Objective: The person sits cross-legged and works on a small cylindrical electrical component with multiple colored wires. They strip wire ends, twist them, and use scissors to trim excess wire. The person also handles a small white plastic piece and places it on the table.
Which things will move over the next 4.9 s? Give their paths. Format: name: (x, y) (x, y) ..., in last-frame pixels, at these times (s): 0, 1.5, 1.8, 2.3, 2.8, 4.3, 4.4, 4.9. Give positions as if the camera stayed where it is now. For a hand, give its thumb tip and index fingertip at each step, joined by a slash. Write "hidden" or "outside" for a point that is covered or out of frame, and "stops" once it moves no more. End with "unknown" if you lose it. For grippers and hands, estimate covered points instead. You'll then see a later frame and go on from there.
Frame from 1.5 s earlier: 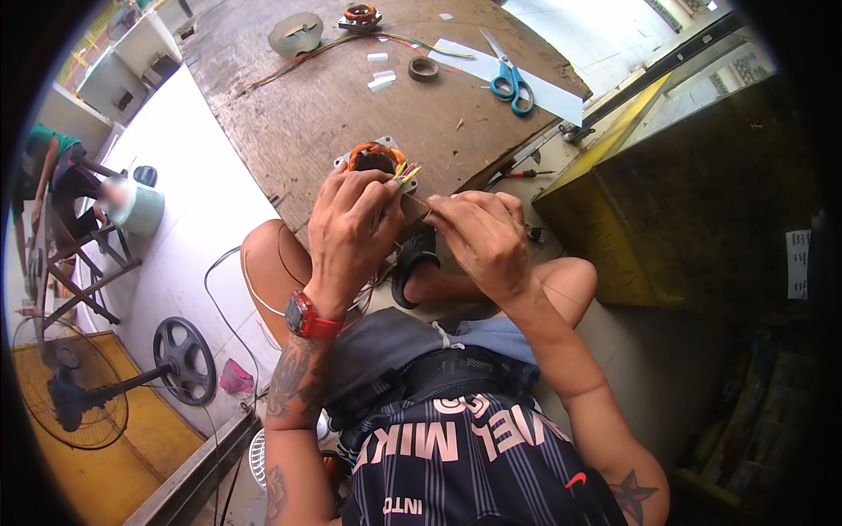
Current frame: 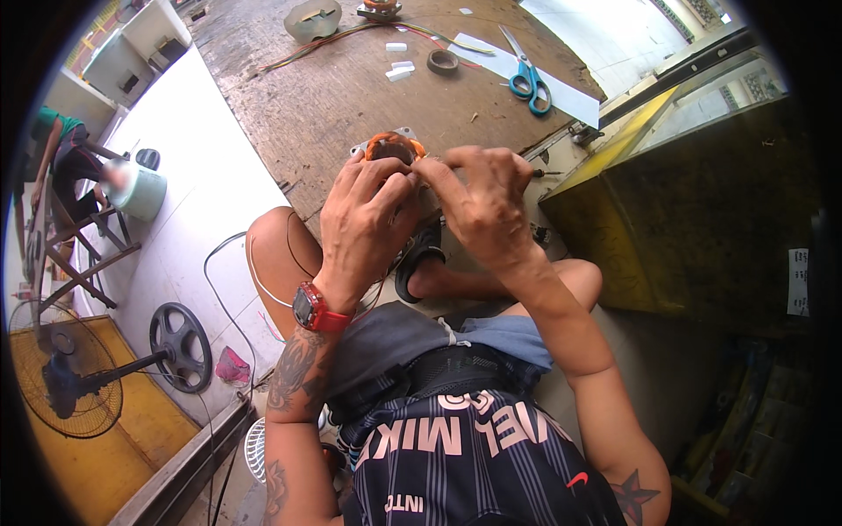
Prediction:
thin orange lacing string: hidden (459, 204) (422, 206) (423, 211) (422, 204) hidden (561, 250) (439, 205)
left hand: (413, 197)/(412, 183) (394, 200)/(398, 181) (389, 205)/(399, 185) (385, 207)/(398, 188) (393, 199)/(400, 180) (400, 188)/(399, 183) (393, 192)/(392, 181) (389, 197)/(387, 184)
right hand: (437, 184)/(422, 166) (524, 247)/(481, 254) (437, 212)/(437, 239) (441, 226)/(450, 255) (445, 218)/(453, 244) unknown

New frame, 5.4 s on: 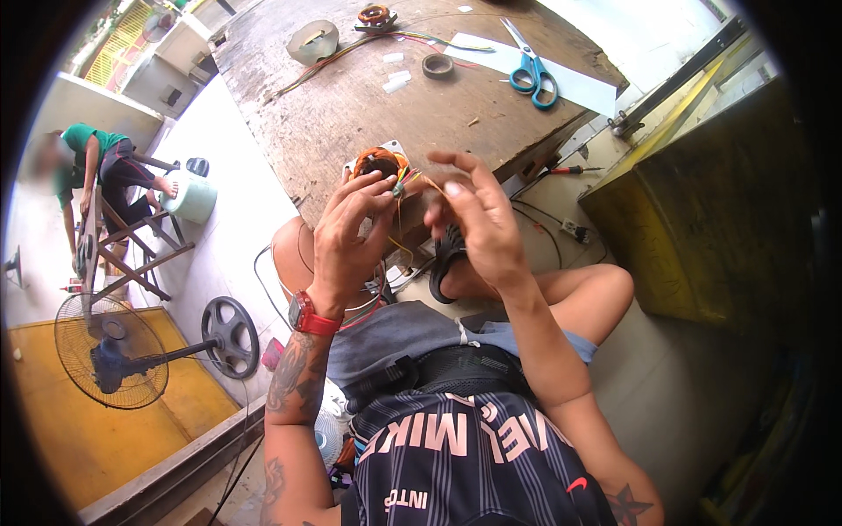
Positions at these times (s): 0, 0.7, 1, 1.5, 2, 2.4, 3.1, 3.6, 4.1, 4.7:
motor stator with orange windings and colored leads: (379, 172) (378, 168) (378, 172) (384, 178) (382, 173) (393, 169) (386, 175) (387, 184) (385, 181) (297, 111)
thin orange lacing string: (433, 184) (424, 220) (415, 207) (423, 214) (451, 216) (474, 218) hidden hidden hidden hidden
left hand: (388, 208)/(388, 200) (393, 206)/(390, 197) (397, 205)/(391, 194) (407, 215)/(402, 202) (407, 213)/(401, 202) (413, 170)/(396, 140) (410, 167)/(413, 162) (409, 155)/(410, 154) (390, 231)/(388, 141) (306, 147)/(297, 127)
right hand: (430, 188)/(426, 153) (645, 346)/(651, 327) (411, 232)/(425, 236) (433, 208)/(440, 222) (411, 202)/(423, 224) (516, 271)/(519, 256) (419, 169)/(432, 163) (428, 169)/(429, 173) (440, 175)/(443, 163) (514, 39)/(521, 35)

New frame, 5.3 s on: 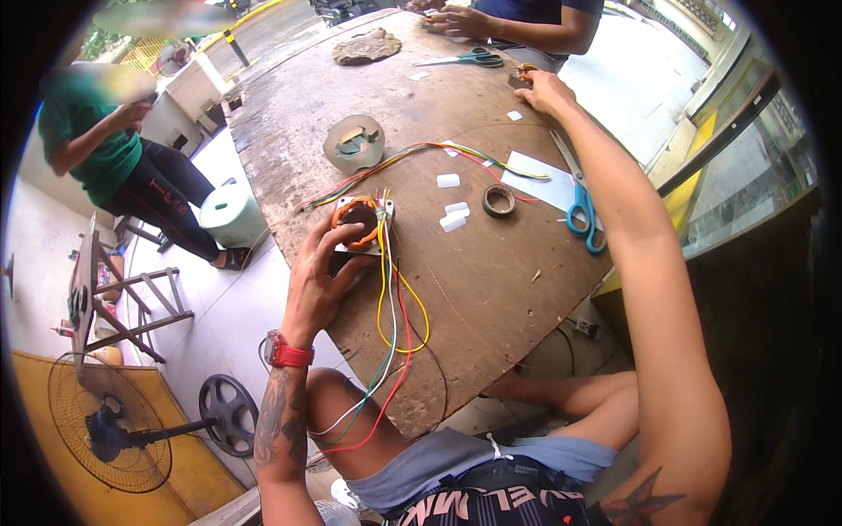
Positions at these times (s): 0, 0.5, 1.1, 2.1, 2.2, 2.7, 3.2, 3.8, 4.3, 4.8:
motor stator with orange windings and colored leads: (359, 225) (360, 225) (359, 228) (363, 222) (361, 224) (412, 325) (413, 330) (412, 327) stops
motor stator with orange windings and colored leads: (526, 79) (556, 57) (534, 125) (541, 138) stops
left hand: (364, 264)/(354, 226) (363, 252)/(340, 206) (397, 329)/(376, 326) (276, 354)/(302, 346) (216, 379)/(243, 366) (221, 427)/(224, 408) (392, 373)/(389, 362) (395, 369)/(384, 358) (410, 364)/(400, 360) (408, 363)/(399, 360)
right hand: (513, 92)/(526, 76) (564, 98)/(556, 67) (537, 152)/(536, 131) (384, 257)/(391, 185) (376, 259)/(387, 184) (391, 343)/(450, 295) (474, 367)/(484, 355) (435, 374)/(423, 356) (440, 377)/(436, 357) (441, 378)/(440, 358)

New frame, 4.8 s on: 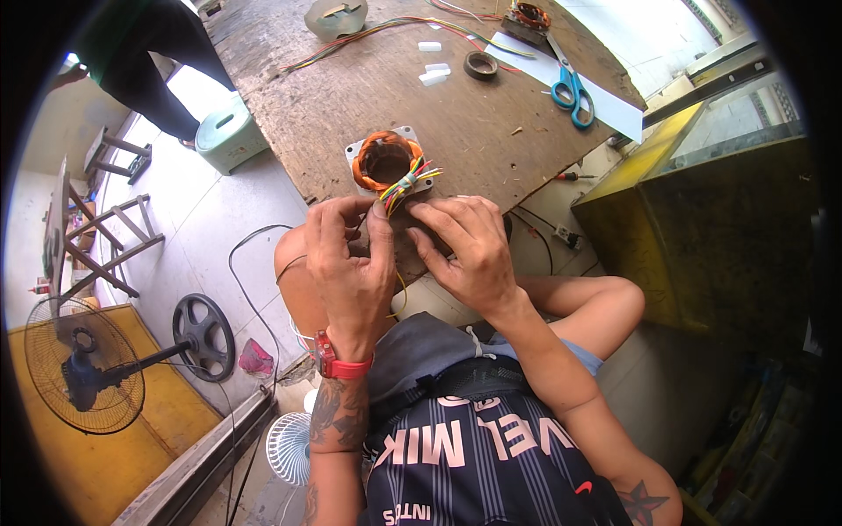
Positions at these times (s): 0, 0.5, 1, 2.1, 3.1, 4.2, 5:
left hand: (380, 209)/(369, 205) (380, 209)/(371, 203) (386, 209)/(378, 194) (384, 206)/(381, 197) (394, 203)/(389, 190) (400, 201)/(406, 180) (400, 206)/(421, 184)
right hand: (417, 236)/(416, 207) (418, 232)/(425, 203) (411, 208)/(408, 137) (408, 203)/(401, 141) (407, 199)/(402, 141) (425, 180)/(432, 190) (449, 171)/(449, 171)

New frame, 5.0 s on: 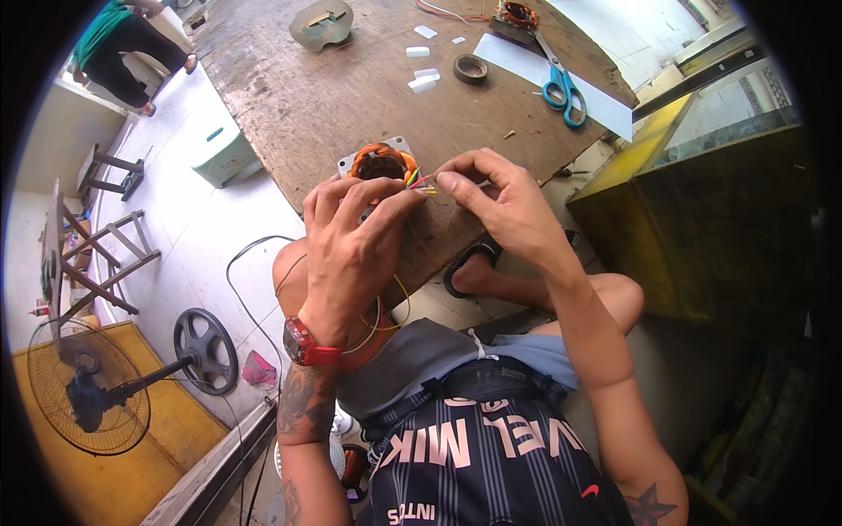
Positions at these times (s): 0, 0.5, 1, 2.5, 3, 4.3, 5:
left hand: (395, 218)/(415, 195) (393, 220)/(417, 194) (410, 204)/(406, 185) (420, 198)/(416, 177) (419, 196)/(415, 176) (423, 169)/(399, 175) (411, 174)/(398, 164)
right hand: (443, 181)/(442, 179) (431, 187)/(437, 188) (433, 194)/(444, 182) (441, 193)/(444, 170) (448, 189)/(442, 169) (479, 193)/(478, 183) (436, 194)/(433, 170)

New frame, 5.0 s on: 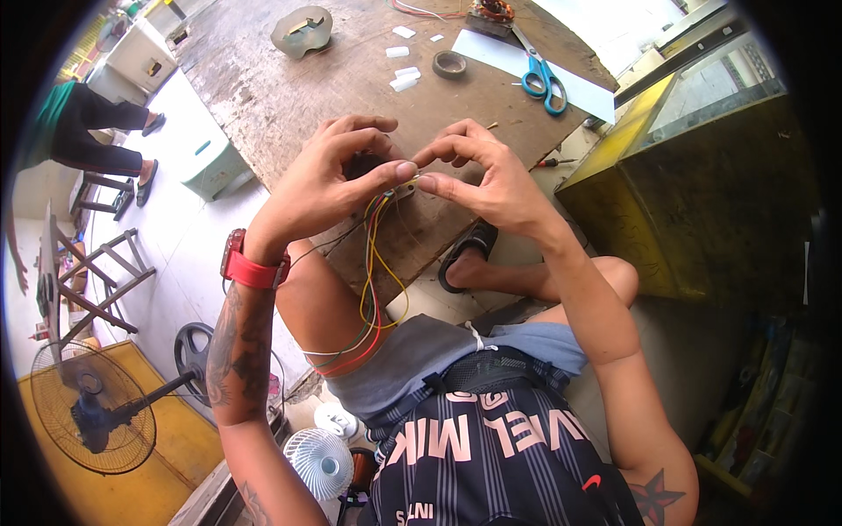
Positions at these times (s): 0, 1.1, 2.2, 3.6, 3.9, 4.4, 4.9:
motor stator with orange windings and colored leads: (491, 14) (491, 14) (491, 14) (489, 8) outside outside (332, 98)
left hand: (397, 170)/(384, 162) (393, 168)/(388, 160) (313, 485)/(326, 492) (360, 243)/(312, 181) (351, 48)/outside (110, 73)/(121, 42) (223, 238)/(228, 238)
right hand: (422, 187)/(419, 165) (406, 176)/(404, 170) (525, 271)/(520, 262) (478, 33)/(479, 16) outside outside (361, 75)/(342, 89)

